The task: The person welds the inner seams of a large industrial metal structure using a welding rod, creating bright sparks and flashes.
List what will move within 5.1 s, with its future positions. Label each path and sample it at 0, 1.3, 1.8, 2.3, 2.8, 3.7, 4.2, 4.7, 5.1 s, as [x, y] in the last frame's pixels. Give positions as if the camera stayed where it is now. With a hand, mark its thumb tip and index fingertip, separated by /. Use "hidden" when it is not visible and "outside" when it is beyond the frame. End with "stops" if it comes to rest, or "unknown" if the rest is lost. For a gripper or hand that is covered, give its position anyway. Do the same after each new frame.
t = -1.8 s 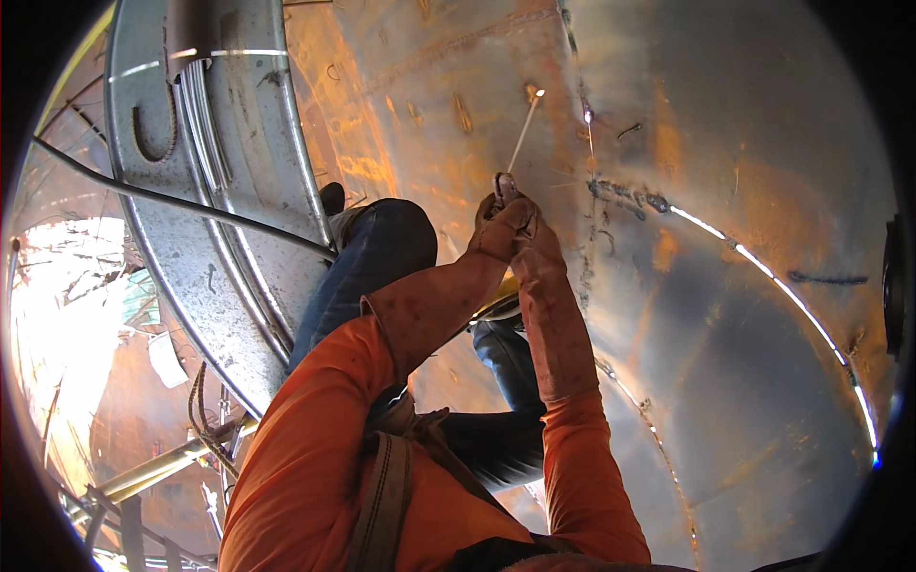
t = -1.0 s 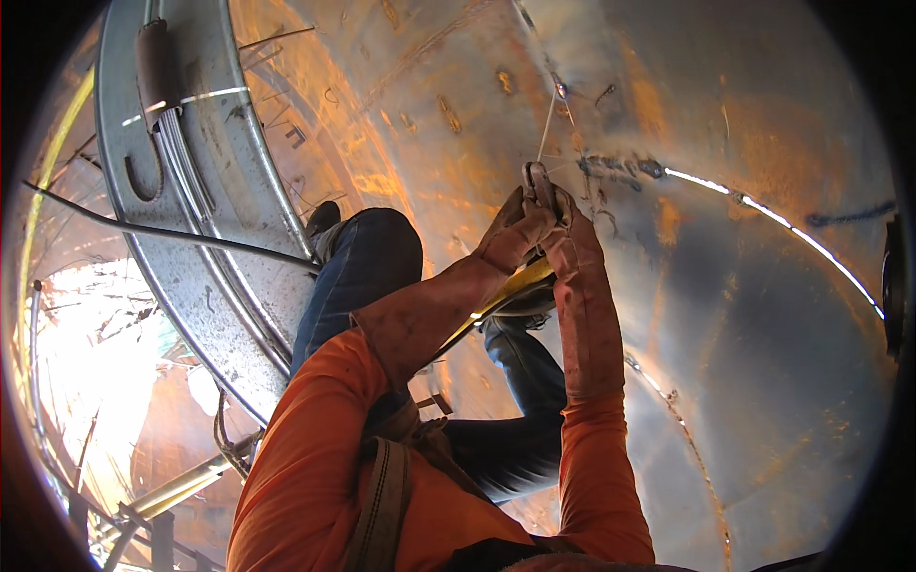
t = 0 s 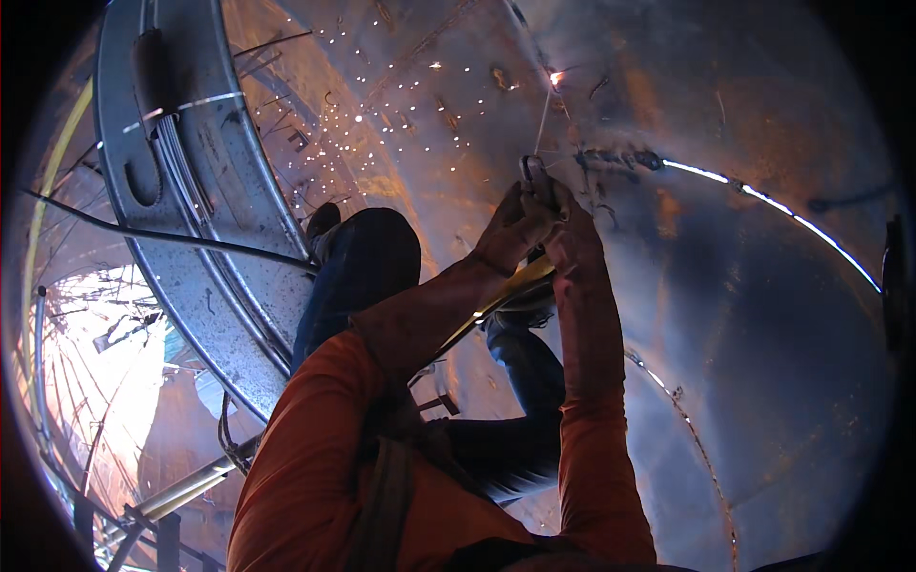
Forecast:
left hand: [557, 220]/[562, 209] [550, 216]/[554, 205] [557, 207]/[562, 209] [546, 201]/[553, 205] [541, 216]/[547, 199] [545, 208]/[552, 198] [555, 231]/[561, 212] [548, 226]/[553, 217] [546, 206]/[560, 201]
right hand: [545, 194]/[536, 176] [546, 194]/[536, 176] [540, 192]/[536, 176] [549, 185]/[541, 170] [541, 186]/[539, 171] [550, 188]/[540, 172] [556, 198]/[547, 175] [572, 204]/[550, 171] [551, 198]/[546, 176]

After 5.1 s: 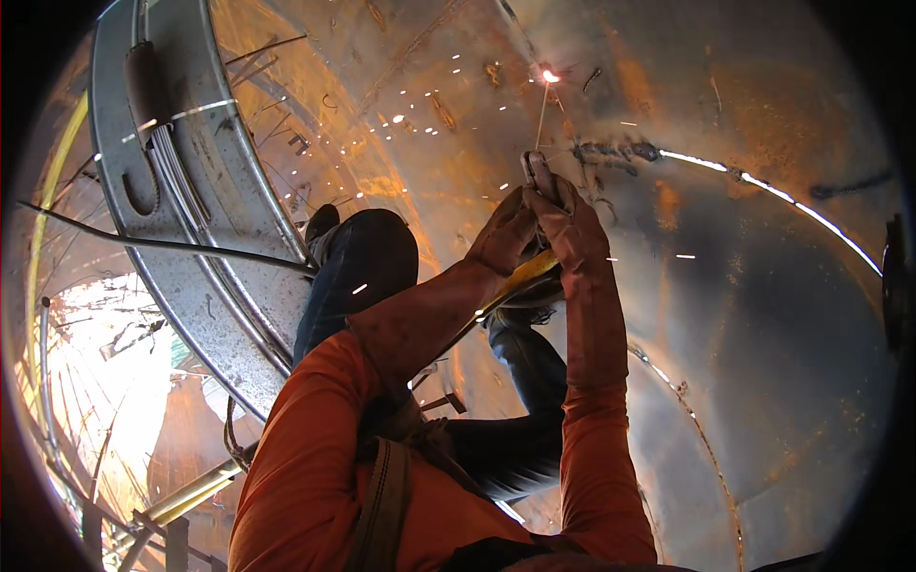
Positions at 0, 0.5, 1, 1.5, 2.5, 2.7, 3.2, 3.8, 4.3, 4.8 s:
welding electrode holder with rod: [538, 174] [544, 173] [543, 171] [515, 190] [476, 174] [479, 174] [543, 172] [541, 160] stops
left hand: [542, 201]/[556, 196] [549, 210]/[555, 194] [538, 210]/[545, 200] [530, 224]/[536, 231] [490, 206]/[506, 203] [490, 203]/[509, 198] [539, 192]/[549, 190] [553, 199]/[562, 197] [554, 198]/[562, 192] [557, 199]/[565, 187]
right hand: [548, 192]/[542, 170] [535, 195]/[538, 177] [532, 193]/[530, 182] [515, 206]/[513, 190] [469, 193]/[473, 188] [471, 198]/[477, 191] [564, 169]/[544, 159] [559, 171]/[544, 147] [575, 184]/[552, 158] [547, 182]/[544, 153]

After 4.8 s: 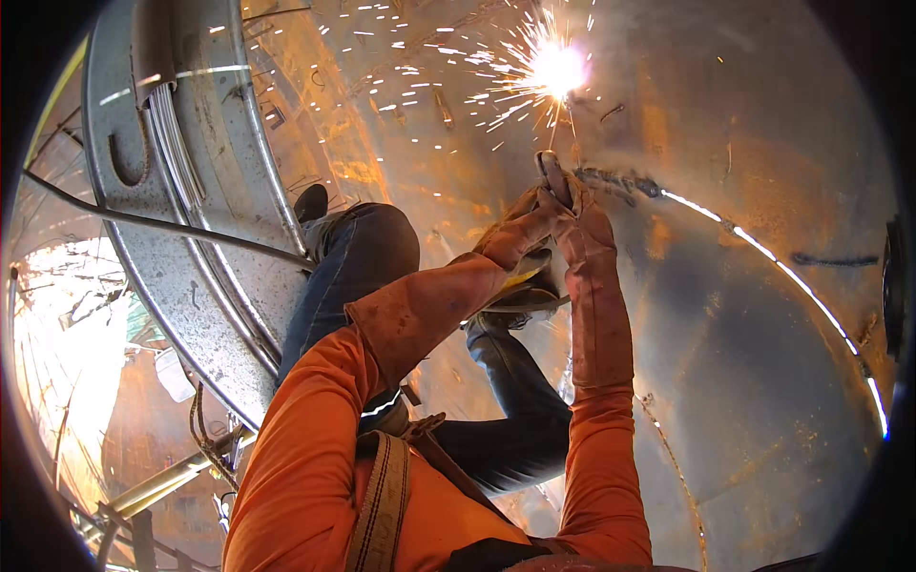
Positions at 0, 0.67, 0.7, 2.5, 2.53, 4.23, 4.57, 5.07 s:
left hand: [560, 219]/[567, 207] [556, 227]/[569, 225] [555, 225]/[569, 225] [551, 246]/[565, 211] [551, 248]/[566, 212] [552, 233]/[563, 209] [562, 228]/[570, 200] [558, 236]/[566, 215]
right hand: [555, 203]/[553, 173] [578, 185]/[556, 166] [577, 185]/[555, 166] [592, 192]/[556, 163] [589, 191]/[556, 164] [579, 204]/[559, 168] [590, 194]/[562, 164] [563, 184]/[554, 163]

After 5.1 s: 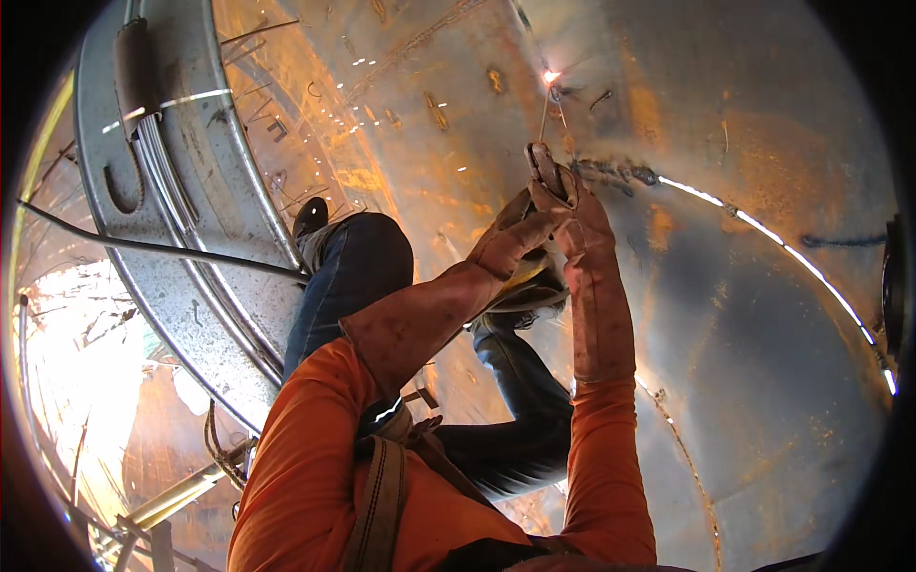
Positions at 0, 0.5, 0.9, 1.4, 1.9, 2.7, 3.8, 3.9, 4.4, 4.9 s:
welding electrode holder with rod: [544, 167] [544, 166] [544, 169] [545, 167] [545, 170] [566, 165] [545, 166] [545, 165] [546, 176] [548, 186]
left hand: [555, 233]/[563, 210] [557, 224]/[564, 200] [555, 218]/[559, 207] [554, 221]/[557, 202] [555, 221]/[560, 210] [538, 217]/[540, 199] [551, 238]/[561, 214] [550, 234]/[558, 207] [553, 225]/[558, 199] [553, 228]/[550, 205]
right hand: [557, 179]/[547, 157] [578, 179]/[548, 158] [566, 190]/[545, 162] [582, 181]/[548, 156] [551, 183]/[541, 163] [553, 187]/[550, 168] [550, 189]/[545, 160] [567, 181]/[550, 153] [563, 187]/[547, 168] [561, 199]/[548, 182]

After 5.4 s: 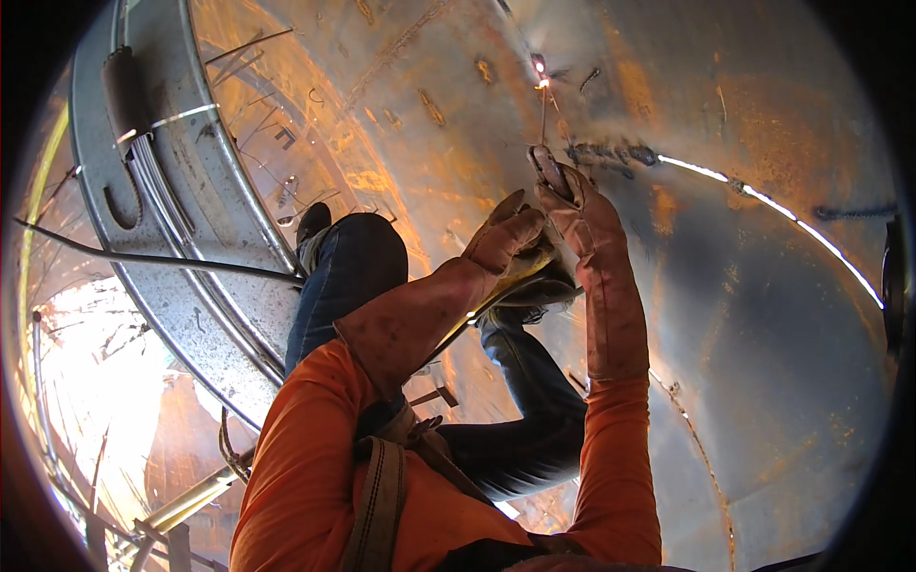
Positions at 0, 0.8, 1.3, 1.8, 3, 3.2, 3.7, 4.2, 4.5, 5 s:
left hand: [537, 216]/[526, 195] [541, 213]/[536, 198] [547, 216]/[550, 200] [542, 219]/[538, 198] [537, 213]/[534, 199] [545, 225]/[544, 198] [551, 217]/[552, 198] [547, 229]/[550, 199] [552, 218]/[553, 202] [543, 218]/[540, 197]
right hand: [568, 172]/[548, 160] [563, 188]/[550, 164] [563, 183]/[546, 163] [563, 169]/[548, 152] [583, 246]/[550, 159] [571, 174]/[550, 163] stops

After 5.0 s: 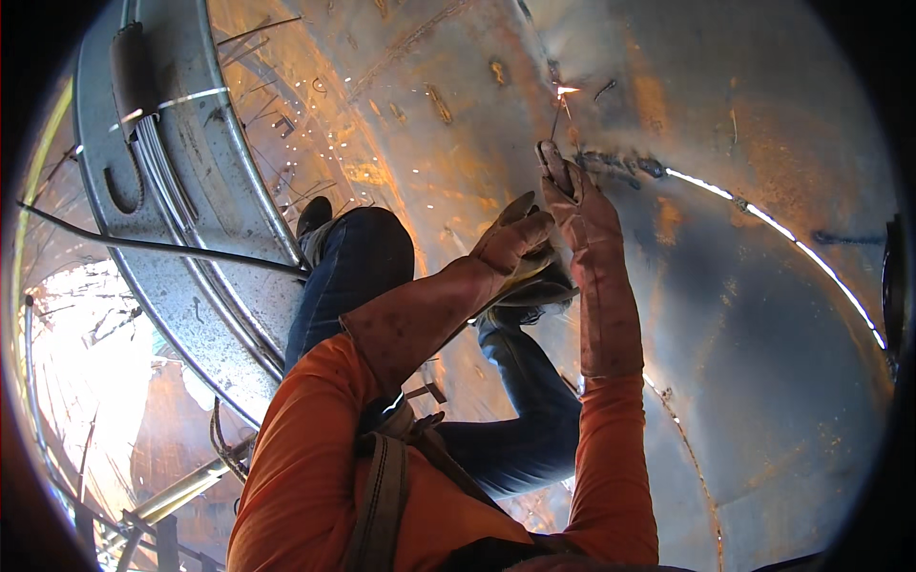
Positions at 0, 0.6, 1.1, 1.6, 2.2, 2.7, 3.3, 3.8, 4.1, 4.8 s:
welding electrode holder with rod: [555, 167] [559, 166] [552, 164] [559, 167] [560, 168] [558, 168] [559, 169] [570, 160] [535, 179] [578, 153]
left hand: [550, 222]/[547, 201] [545, 216]/[552, 202] [541, 212]/[545, 202] [553, 221]/[560, 215] [549, 217]/[549, 211] [549, 221]/[548, 207] [546, 219]/[530, 198] [544, 213]/[548, 207] [546, 212]/[560, 206] [546, 214]/[546, 198]
right hand: [577, 182]/[558, 162] [580, 169]/[566, 162] [570, 167]/[544, 157] [580, 189]/[564, 170] [580, 181]/[557, 163] [577, 175]/[559, 159] [580, 172]/[565, 157] [563, 169]/[556, 170] [553, 183]/[536, 166] [568, 168]/[552, 163]

